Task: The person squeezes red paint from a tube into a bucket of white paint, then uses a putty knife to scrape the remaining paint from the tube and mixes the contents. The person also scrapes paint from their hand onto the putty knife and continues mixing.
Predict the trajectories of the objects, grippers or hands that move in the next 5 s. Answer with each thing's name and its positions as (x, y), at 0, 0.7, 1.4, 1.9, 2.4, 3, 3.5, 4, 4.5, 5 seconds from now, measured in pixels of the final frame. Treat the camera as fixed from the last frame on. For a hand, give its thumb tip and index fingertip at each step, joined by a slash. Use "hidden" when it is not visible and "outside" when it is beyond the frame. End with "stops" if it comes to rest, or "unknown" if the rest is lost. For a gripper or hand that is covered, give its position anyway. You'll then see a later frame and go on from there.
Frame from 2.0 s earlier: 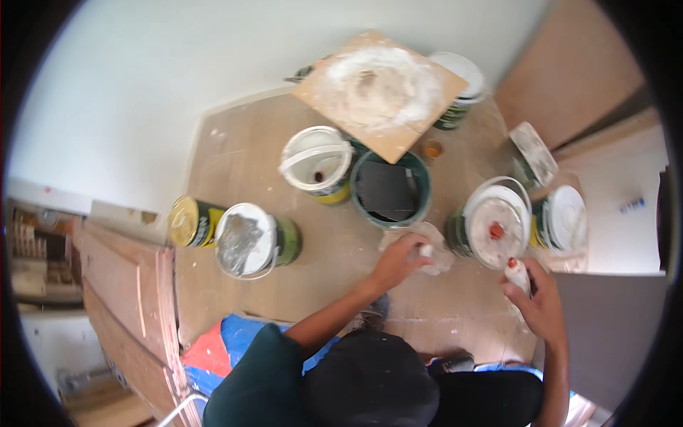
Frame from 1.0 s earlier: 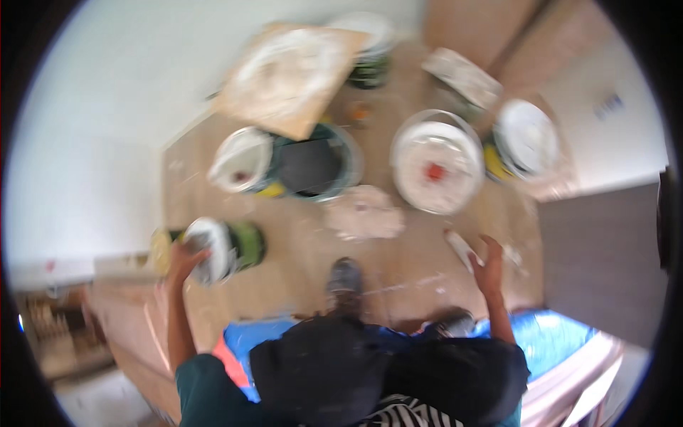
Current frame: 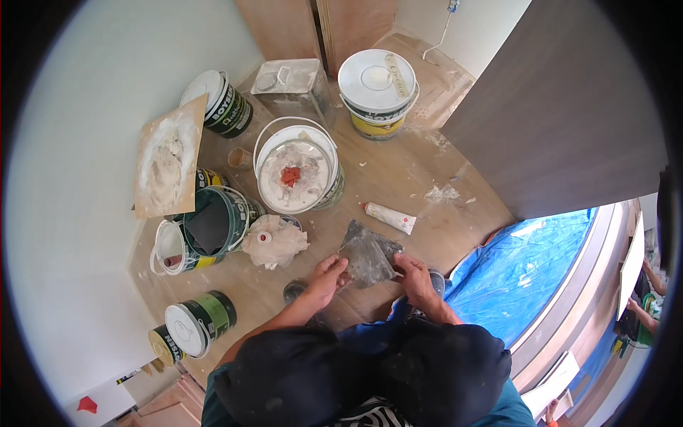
white tube of red paint: (390, 217) (390, 217) (396, 222) (401, 215) (404, 216) (403, 216) (402, 220) (399, 220) (396, 220) (378, 231)
gray metal putty scraper: (367, 259) (347, 247) (430, 247) (401, 233) (395, 230) (397, 231) (398, 231) (398, 233) (395, 229) (384, 215)
dark metal putty scraper: (359, 232) (396, 279) (385, 281) stops
flat white tube end: hidden hidden hidden hidden hidden hidden hidden (405, 212) (400, 208) (401, 193)
left hand: (345, 261)/(345, 264) (341, 265)/(339, 262) (382, 227)/(384, 211) (390, 226)/(388, 220) (391, 227)/(399, 216) (391, 226)/(395, 221) (389, 230)/(392, 226) (388, 231)/(391, 225) (388, 232)/(388, 227) (388, 248)/(386, 242)
right hand: (399, 255)/(389, 260) (406, 270)/(416, 251) (431, 247)/(435, 236) (404, 241)/(408, 234) (408, 241)/(406, 232) (408, 242)/(410, 237) (407, 242)/(414, 244) (407, 241)/(415, 244) (408, 239)/(411, 240) (398, 222)/(400, 222)

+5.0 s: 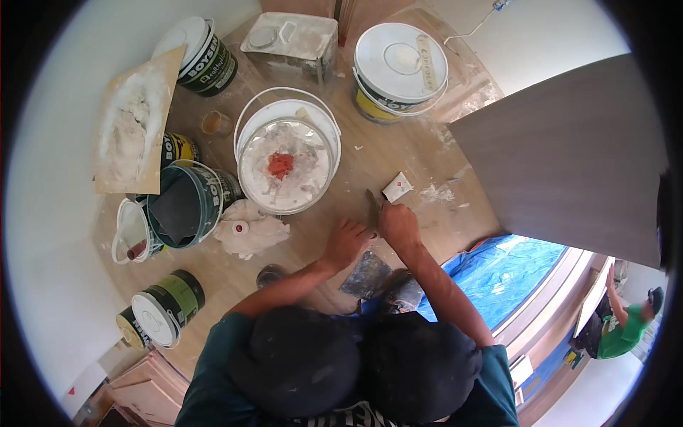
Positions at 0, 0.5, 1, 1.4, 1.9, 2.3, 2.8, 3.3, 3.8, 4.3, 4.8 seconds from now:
white tube of red paint: (363, 223) (343, 235) (348, 250) (342, 243) (349, 256) (347, 224) (346, 220) (345, 216) (339, 222) (344, 228) (347, 233)
gray metal putty scraper: (374, 209) (406, 244) (406, 248) (401, 249) (395, 248) (401, 247) (393, 240) (407, 232) (383, 231) (375, 245) (371, 236)
left hand: (371, 241)/(370, 234) (348, 235)/(346, 223) (354, 258)/(359, 233) (351, 263)/(344, 234) (346, 258)/(357, 241) (343, 222)/(345, 219) (353, 226)/(352, 209) (336, 213)/(340, 216) (345, 228)/(342, 212) (353, 231)/(352, 221) (351, 237)/(352, 231)
right hand: (385, 214)/(387, 214) (407, 243)/(412, 230) (408, 248)/(407, 240) (402, 249)/(404, 237) (393, 258)/(398, 239) (404, 252)/(405, 239) (393, 251)/(392, 243) (403, 245)/(401, 238) (384, 248)/(386, 242) (379, 261)/(382, 252) (374, 257)/(376, 249)

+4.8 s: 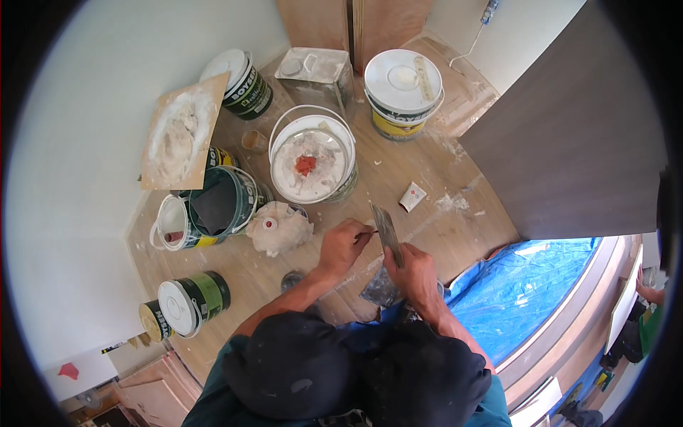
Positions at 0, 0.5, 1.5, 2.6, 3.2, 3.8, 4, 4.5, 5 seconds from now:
white tube of red paint: (366, 234) (375, 251) (394, 283) stops
gray metal putty scraper: (387, 235) (390, 244) (398, 291) (395, 290) (396, 281) stops
left hand: (370, 238)/(371, 232) (377, 249)/(378, 246) (390, 294)/(395, 283) (386, 290)/(389, 280) (390, 287)/(393, 279) (387, 291)/(392, 278) (389, 291)/(394, 277) stops
right hand: (389, 255)/(392, 247) (391, 262)/(396, 260) (401, 305)/(405, 306) (400, 305)/(402, 304) stops

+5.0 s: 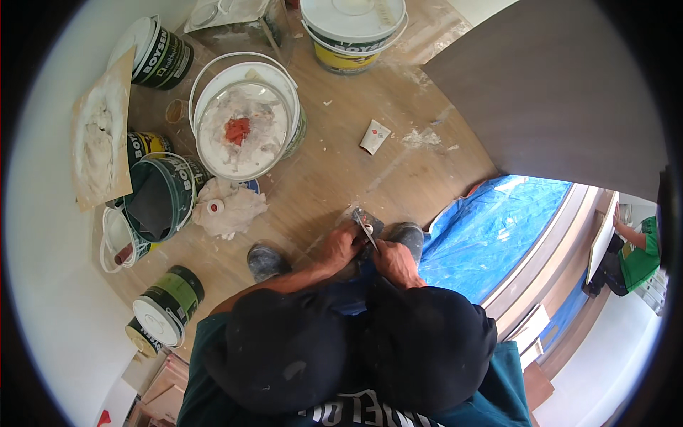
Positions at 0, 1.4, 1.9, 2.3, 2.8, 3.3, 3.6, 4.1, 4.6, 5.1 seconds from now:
white tube of red paint: (365, 231) (361, 225) (364, 228) (360, 226) (356, 220) (365, 223) (367, 216) (368, 218) (344, 239) (337, 213)
gray metal putty scraper: (367, 233) (368, 231) (360, 222) (361, 217) (359, 230) (368, 231) (375, 233) (366, 221) (392, 224) (407, 189)
left hand: (364, 238)/(364, 229) (358, 232)/(360, 222) (356, 232)/(358, 222) (358, 229)/(359, 223) (351, 228)/(351, 223) (359, 227)/(356, 222) (363, 224)/(361, 220) (365, 231)/(366, 225) (351, 244)/(355, 236) (320, 201)/(343, 201)
right hand: (376, 252)/(378, 250) (370, 247)/(377, 246) (370, 247)/(373, 241) (371, 240)/(374, 234) (373, 252)/(377, 250) (375, 250)/(377, 244) (380, 251)/(383, 247) (377, 241)/(378, 239) (389, 243)/(391, 232) (421, 199)/(427, 174)

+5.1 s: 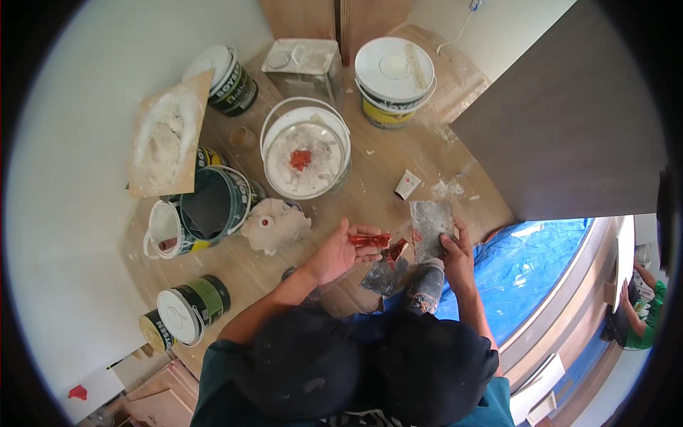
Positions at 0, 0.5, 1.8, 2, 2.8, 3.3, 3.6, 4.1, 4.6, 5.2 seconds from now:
white tube of red paint: (370, 240) (365, 221) (347, 179) (346, 179) (347, 188) (337, 179) (340, 178) (340, 175) (333, 177) (338, 174)
gray metal putty scraper: (431, 230) (427, 212) (382, 204) (379, 205) (379, 212) (371, 210) (376, 207) (379, 211) (386, 212) (377, 209)
left hand: (357, 228)/(376, 231) (354, 214)/(379, 213) (337, 186)/(344, 167) (340, 186)/(347, 168) (335, 181)/(356, 167) (325, 174)/(344, 161) (335, 179)/(346, 159) (335, 179)/(347, 158) (321, 177)/(328, 154) (328, 179)/(331, 155)
right hand: (443, 238)/(449, 217) (436, 215)/(441, 185) (391, 205)/(393, 184) (385, 206)/(385, 181) (389, 200)/(384, 184) (383, 201)/(379, 186) (389, 199)/(386, 182) (389, 202)/(387, 188) (396, 203)/(393, 189) (384, 207)/(388, 191)

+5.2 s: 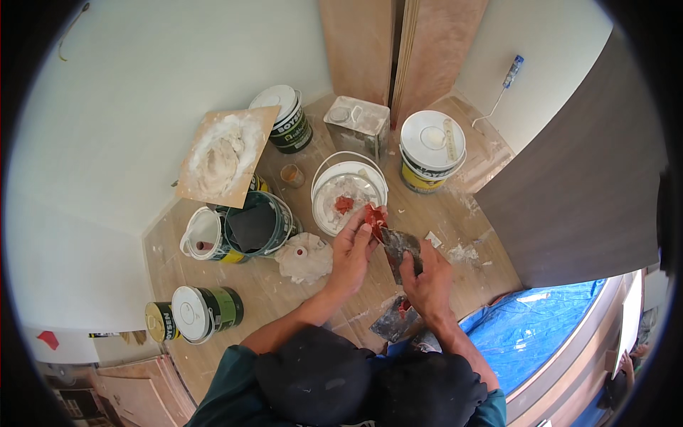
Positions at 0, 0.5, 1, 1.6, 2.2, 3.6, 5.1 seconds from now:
white tube of red paint: (376, 222) (377, 225) (383, 227) (382, 230) (387, 233) (372, 226) (361, 218)
gray metal putty scraper: (402, 255) (397, 268) (419, 252) (411, 256) (416, 249) (402, 254) (403, 257)
left hand: (367, 224)/(372, 205) (367, 223)/(375, 205) (374, 231)/(376, 210) (373, 231)/(383, 215) (385, 239)/(390, 220) (370, 232)/(376, 211) (353, 221)/(351, 196)
right hand: (408, 255)/(414, 242) (405, 260)/(406, 251) (428, 244)/(428, 232) (420, 249)/(418, 238) (427, 240)/(426, 227) (412, 250)/(412, 239) (408, 256)/(411, 246)

